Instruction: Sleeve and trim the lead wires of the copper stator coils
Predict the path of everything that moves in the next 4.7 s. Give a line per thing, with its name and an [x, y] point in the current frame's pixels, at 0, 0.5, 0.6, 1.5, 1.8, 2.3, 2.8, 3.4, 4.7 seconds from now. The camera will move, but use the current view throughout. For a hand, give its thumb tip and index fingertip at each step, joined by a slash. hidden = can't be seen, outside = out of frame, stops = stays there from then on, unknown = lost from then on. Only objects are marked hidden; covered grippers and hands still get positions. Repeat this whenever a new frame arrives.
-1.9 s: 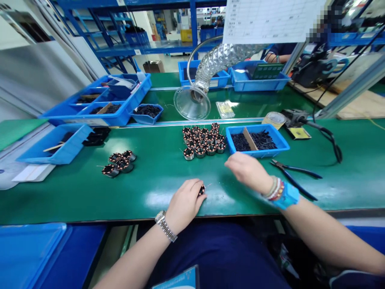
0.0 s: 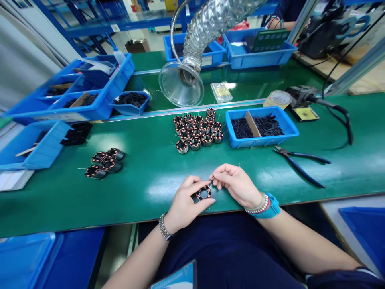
copper-wound stator coil: [204, 193] [204, 194] [204, 194] [204, 193] [203, 192] [202, 198] [203, 207] [202, 204] [205, 197]
left hand: [212, 200]/[213, 182] [213, 200]/[214, 183] [213, 200]/[214, 183] [212, 200]/[210, 180] [211, 200]/[206, 179] [206, 199]/[205, 187] [207, 212]/[209, 196] [197, 211]/[211, 207] [210, 205]/[205, 188]
right hand: [214, 175]/[214, 177] [213, 181]/[210, 181] [213, 181]/[210, 181] [213, 182]/[208, 179] [209, 183]/[210, 187] [210, 184]/[214, 194] [215, 199]/[219, 206] [218, 189]/[220, 210] [216, 195]/[214, 200]

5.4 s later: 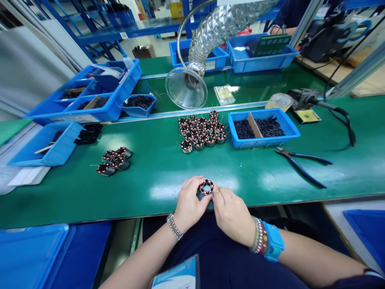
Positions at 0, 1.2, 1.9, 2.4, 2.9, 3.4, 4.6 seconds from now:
copper-wound stator coil: [206, 188] [210, 187] [209, 187] [211, 184] [212, 186] stops
left hand: [210, 192]/[208, 182] [189, 184]/[191, 185] [199, 190]/[200, 195] [201, 194]/[201, 183] [199, 194]/[200, 198] [208, 195]/[205, 191] [206, 180]/[206, 181]
right hand: [216, 200]/[210, 187] [208, 196]/[205, 181] [207, 195]/[206, 180] [208, 191]/[209, 179] [208, 192]/[213, 185] [210, 191]/[217, 188] [292, 173]/[298, 161]

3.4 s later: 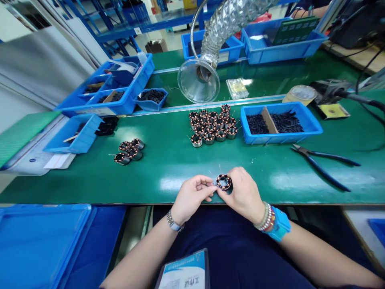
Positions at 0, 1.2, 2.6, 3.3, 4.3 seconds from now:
blue-handled cutting pliers: [319, 161] [311, 162] [238, 179] [246, 176] [253, 173]
left hand: [217, 188]/[213, 184] [215, 174]/[215, 175] [216, 175]/[216, 175] [226, 170]/[225, 172] [217, 187]/[211, 169]
right hand: [218, 185]/[225, 183] [310, 172]/[317, 160] [244, 187]/[242, 172] [251, 185]/[248, 169] [256, 182]/[255, 167]

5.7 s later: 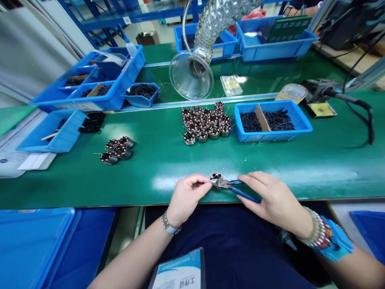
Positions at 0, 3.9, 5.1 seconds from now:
copper-wound stator coil: [123, 153] [123, 153] [208, 186]
blue-handled cutting pliers: [235, 188] [306, 159] [306, 159]
left hand: [212, 184]/[212, 185] [191, 202]/[183, 172] [214, 195]/[215, 178]
right hand: [241, 195]/[239, 180] [255, 128]/[249, 129] [248, 123]/[248, 126]

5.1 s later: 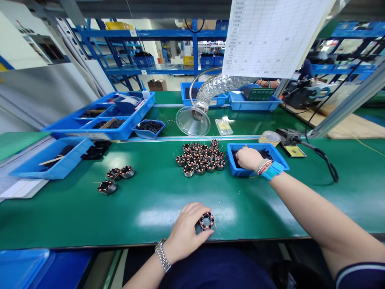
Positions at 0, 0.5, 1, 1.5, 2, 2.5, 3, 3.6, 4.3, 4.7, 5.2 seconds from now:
right hand: [239, 160]/[239, 161] [222, 201]/[220, 203] [217, 203]/[215, 203] [216, 206]/[214, 206] [215, 205]/[215, 208] [213, 209]/[212, 211] [213, 210]/[212, 211] [214, 210]/[212, 210] [215, 208]/[212, 210] [216, 210]/[210, 209] [211, 210]/[214, 216]

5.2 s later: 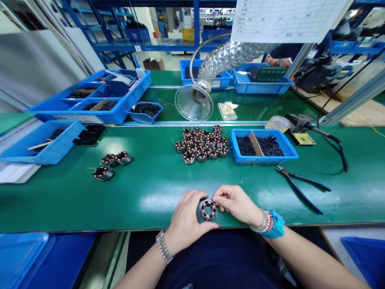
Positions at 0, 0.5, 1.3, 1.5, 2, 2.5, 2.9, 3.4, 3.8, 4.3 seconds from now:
copper-wound stator coil: [208, 210] [211, 219] [208, 217] [209, 222] [207, 209] [207, 210] [209, 205] [209, 204] [213, 207] [213, 206]
left hand: [216, 222]/[210, 199] [211, 225]/[217, 211] [205, 222]/[217, 219] [213, 231]/[214, 213] [214, 218]/[210, 201] [215, 218]/[214, 201] [205, 213]/[208, 190] [202, 202]/[203, 205] [193, 190]/[191, 194] [201, 198]/[199, 205]
right hand: [213, 198]/[215, 204] [221, 213]/[224, 219] [221, 218]/[225, 224] [222, 217]/[221, 221] [218, 209]/[214, 212] [221, 217]/[211, 207] [226, 217]/[220, 200] [207, 216]/[202, 198] [210, 216]/[206, 198] [210, 216]/[207, 198]

